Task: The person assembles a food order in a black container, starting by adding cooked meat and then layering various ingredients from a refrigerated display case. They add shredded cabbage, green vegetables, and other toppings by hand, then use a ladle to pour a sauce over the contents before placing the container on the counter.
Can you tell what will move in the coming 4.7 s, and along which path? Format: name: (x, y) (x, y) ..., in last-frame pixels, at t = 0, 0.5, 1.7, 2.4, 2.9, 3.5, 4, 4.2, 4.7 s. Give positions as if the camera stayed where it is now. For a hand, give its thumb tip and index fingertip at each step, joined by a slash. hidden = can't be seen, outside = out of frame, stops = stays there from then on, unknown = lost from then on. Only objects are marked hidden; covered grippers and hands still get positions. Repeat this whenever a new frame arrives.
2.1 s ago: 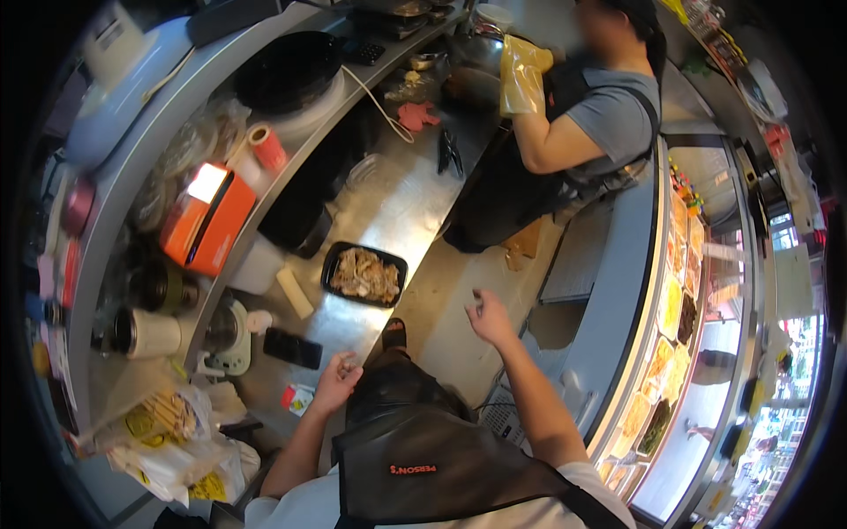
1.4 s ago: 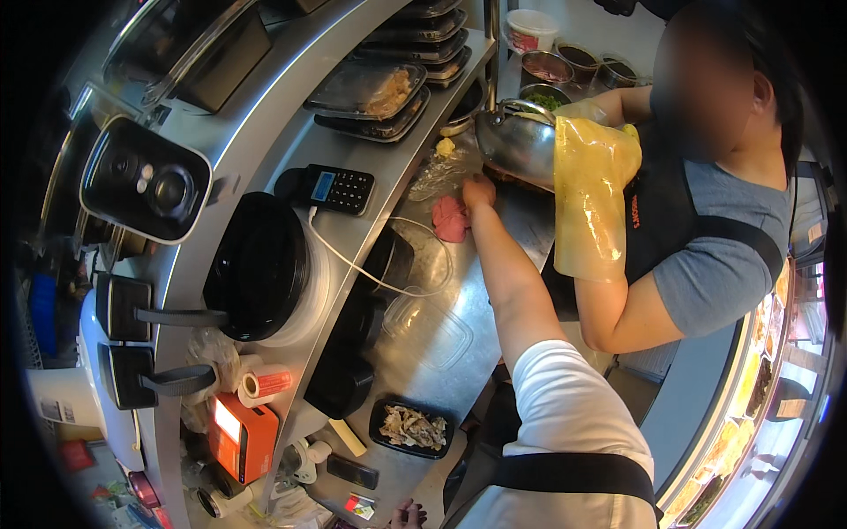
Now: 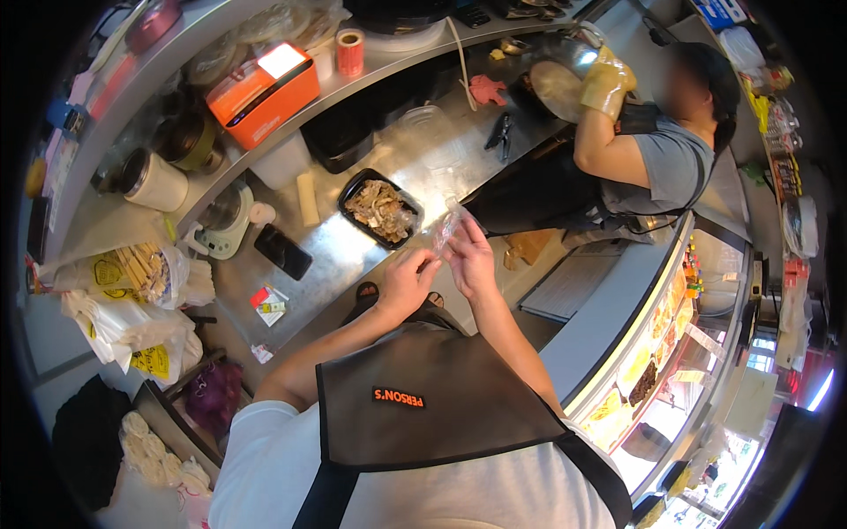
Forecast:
black food container with meat: (381, 209) (381, 209) (376, 214) (376, 219) (378, 219) (378, 219) (378, 231) (368, 242) (389, 218)
left hand: (436, 265)/(431, 261) (466, 289)/(464, 284) (386, 259)/(379, 253) (391, 244)/(372, 231) (389, 231)/(374, 216) (387, 225)/(379, 218) (364, 251)/(358, 256) (356, 261)/(355, 267) (390, 228)/(388, 234)
right hand: (456, 234)/(456, 215) (486, 221)/(461, 214) (396, 211)/(389, 199) (392, 221)/(388, 215) (393, 212)/(389, 207) (407, 199)/(406, 195) (426, 203)/(425, 205) (451, 170)/(451, 167) (615, 22)/(617, 23)

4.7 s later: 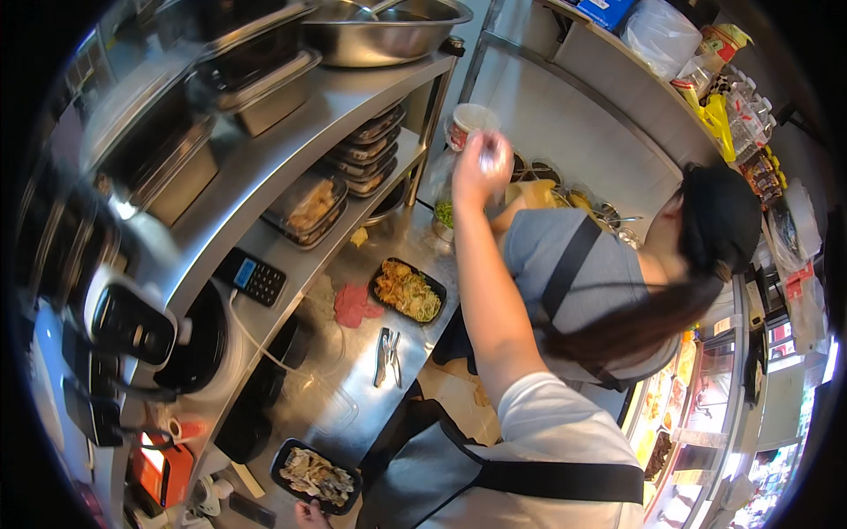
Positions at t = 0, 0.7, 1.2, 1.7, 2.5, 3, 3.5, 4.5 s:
black food container with meat: (316, 476) (327, 464) (428, 496) outside outside outside outside outside
left hand: (313, 501)/(314, 505) (311, 488)/(305, 487) (417, 519)/(409, 518) outside outside outside outside outside
right hand: (479, 136)/(483, 134) (424, 496)/(441, 455) outside outside outside outside outside outside

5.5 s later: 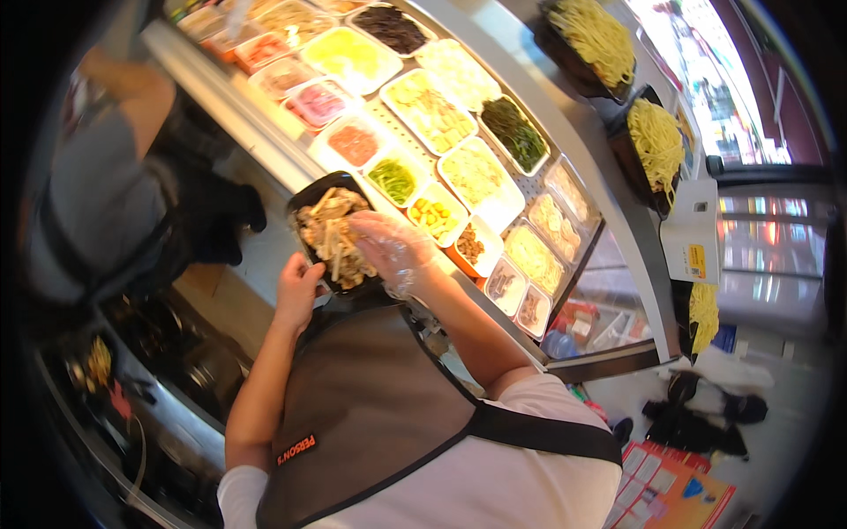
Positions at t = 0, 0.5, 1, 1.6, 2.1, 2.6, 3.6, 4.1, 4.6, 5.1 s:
black food container with meat: (336, 234) (339, 202) (327, 182) (307, 184) (304, 179) (309, 171) (276, 174) (275, 172) (264, 172) (265, 170)
handful of pale vegetable sticks: (332, 235) (339, 201) (326, 180) (298, 184) (305, 188) (305, 173) (270, 181) (270, 178) (263, 174) (260, 173)
left hand: (320, 263)/(315, 270) (319, 227)/(317, 229) (311, 210)/(303, 220) (281, 206)/(278, 207) (278, 194)/(279, 184) (286, 195)/(277, 202) (253, 203)/(245, 209) (255, 198)/(245, 206) (244, 197)/(235, 206) (246, 195)/(238, 204)
right hand: (360, 246)/(356, 224) (387, 188)/(388, 171) (430, 167)/(434, 153) (418, 135)/(432, 120) (420, 161)/(433, 140) (415, 172)/(432, 151) (321, 126)/(332, 98) (346, 134)/(356, 103) (334, 121)/(342, 93) (343, 130)/(348, 103)

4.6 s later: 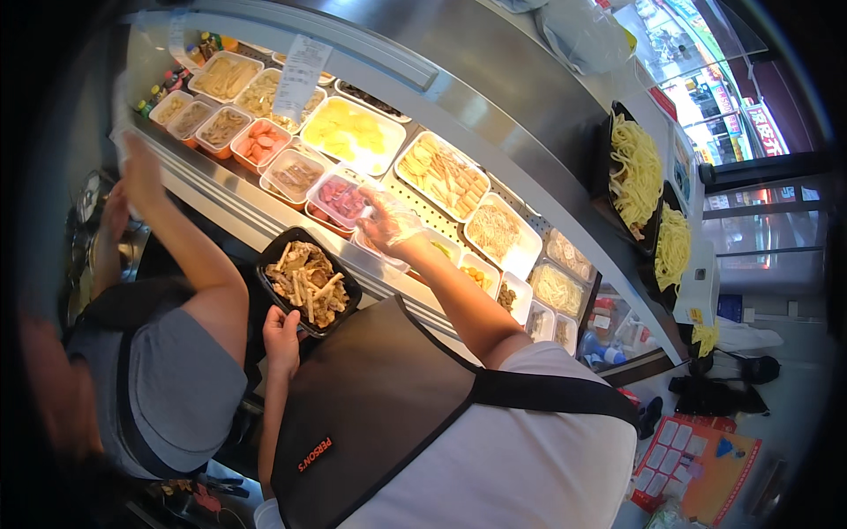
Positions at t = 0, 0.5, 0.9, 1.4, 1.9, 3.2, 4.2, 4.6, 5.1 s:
black food container with meat: (308, 282) (310, 283) (296, 277) (228, 250) (200, 142) (225, 101) (223, 101) (225, 100) (229, 98)
handful of pale vegetable sticks: (311, 288) (312, 290) (300, 287) (231, 256) (201, 143) (227, 100) stops
clump of white fungus: hidden hidden hidden (237, 49) (237, 49) (257, 51) (221, 107) stops
clump of white fungus: hidden hidden hidden hidden hidden (232, 62) (286, 48) (256, 49) (232, 88)
left hand: (295, 310)/(290, 320) (299, 309)/(294, 320) (288, 306)/(284, 319) (229, 281)/(228, 296) (196, 168)/(193, 182) (224, 113)/(223, 121) stops
right hand: (366, 222)/(366, 190) (377, 230)/(375, 200) (357, 236)/(355, 205) (265, 155)/(276, 132) (281, 70)/(289, 50) (247, 53)/(248, 49) (284, 55)/(284, 49) (254, 53)/(257, 40) (241, 75)/(240, 59)

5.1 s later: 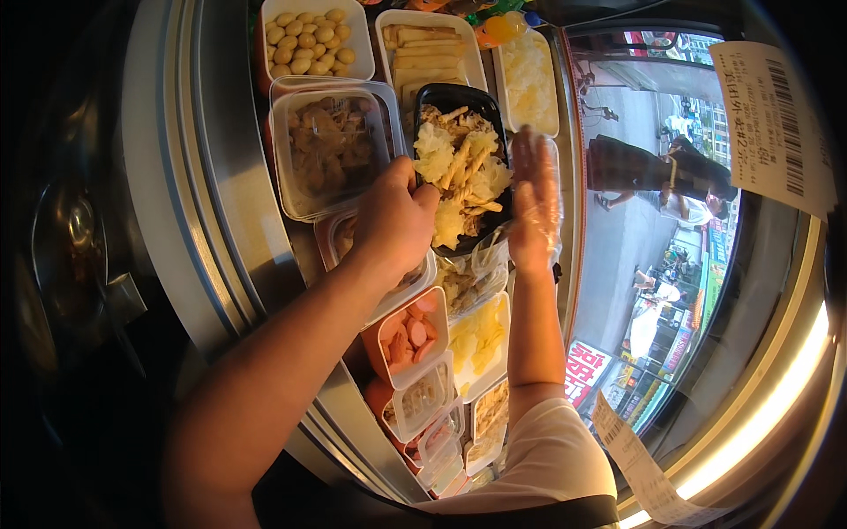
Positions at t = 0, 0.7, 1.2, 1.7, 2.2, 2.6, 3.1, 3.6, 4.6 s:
black food container with meat: (462, 169) (434, 235) (434, 237) (443, 243) (423, 237) (334, 394) (306, 491) (317, 506) (405, 486)
handful of pale vegetable sticks: (464, 167) (438, 242) (437, 246) (444, 250) (426, 245) (322, 398) (293, 493) (311, 507) (399, 488)
clump of white fungus: (433, 151) (394, 227) (393, 237) (401, 234) (371, 238) (264, 392) (267, 484) (280, 497) (383, 478)
clump of white fungus: (487, 172) (473, 245) (470, 247) (478, 256) (463, 268) (346, 392) (318, 482) (327, 493) (409, 479)
small clump of white fungus: (532, 103) (522, 104) (551, 118) (577, 123) (465, 162) (335, 329) (308, 474) (320, 491) (426, 469)
left hand: (431, 189)/(414, 194) (392, 280)/(377, 286) (393, 288)/(388, 285) (392, 287)/(378, 289) (368, 295)/(369, 282) (290, 435)/(292, 411) (282, 505)/(282, 499) (295, 519)/(294, 515) (386, 496)/(386, 493)
right hand: (523, 183)/(542, 136) (512, 110)/(524, 97) (544, 110)/(547, 104) (583, 118)/(583, 114) (477, 259)/(480, 217) (396, 412)/(397, 389) outside outside/(449, 523) (468, 486)/(488, 470)

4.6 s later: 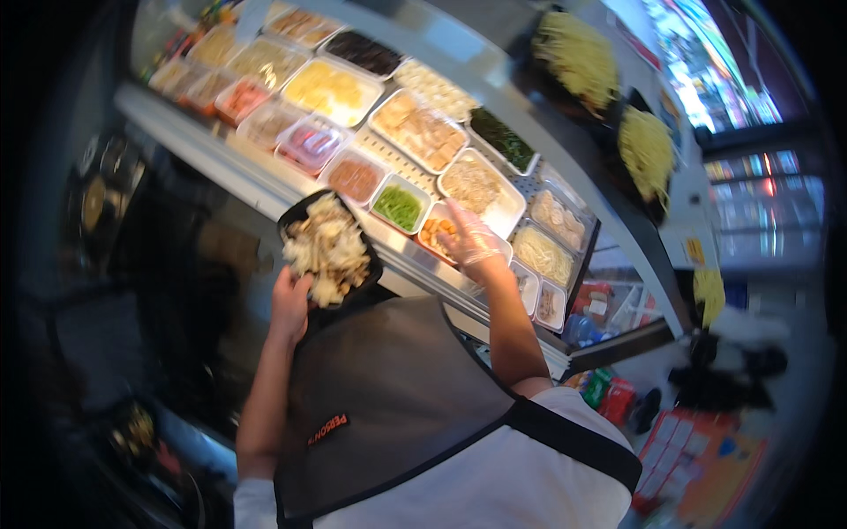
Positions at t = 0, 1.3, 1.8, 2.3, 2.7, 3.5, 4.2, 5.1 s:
black food container with meat: (328, 251) (348, 258) (349, 260) (356, 259) (358, 260) (362, 256) (362, 254) (366, 265)
handful of pale vegetable sticks: (322, 257) (341, 265) (341, 269) (349, 269) (351, 270) (356, 262) (357, 260) hidden
clump of white fungus: (302, 254) (323, 270) (322, 275) (330, 277) (332, 277) (337, 267) (339, 257) hidden
clump of white fungus: (344, 251) (365, 252) (367, 260) (374, 256) (377, 260) (379, 250) (376, 250) hidden
small clump of white fungus: (327, 214) (338, 221) (339, 223) (344, 222) (347, 223) (353, 218) (356, 216) hidden
bunch of green seaweed strips: (503, 140) (503, 140) (503, 140) (536, 136) (544, 139) (559, 115) (424, 203) (355, 259)
left hand: (310, 272)/(310, 268) (335, 287)/(328, 284) (334, 291)/(329, 285) (342, 292)/(335, 289) (344, 291)/(337, 287) (348, 286)/(342, 281) (346, 278)/(341, 278) (337, 278)/(336, 260)
right hand: (442, 236)/(453, 203) (475, 195)/(478, 176) (508, 171)/(521, 156) (534, 152)/(541, 141) (556, 133)/(559, 131) (576, 119)/(578, 112) (454, 218)/(467, 188) (373, 272)/(372, 235)

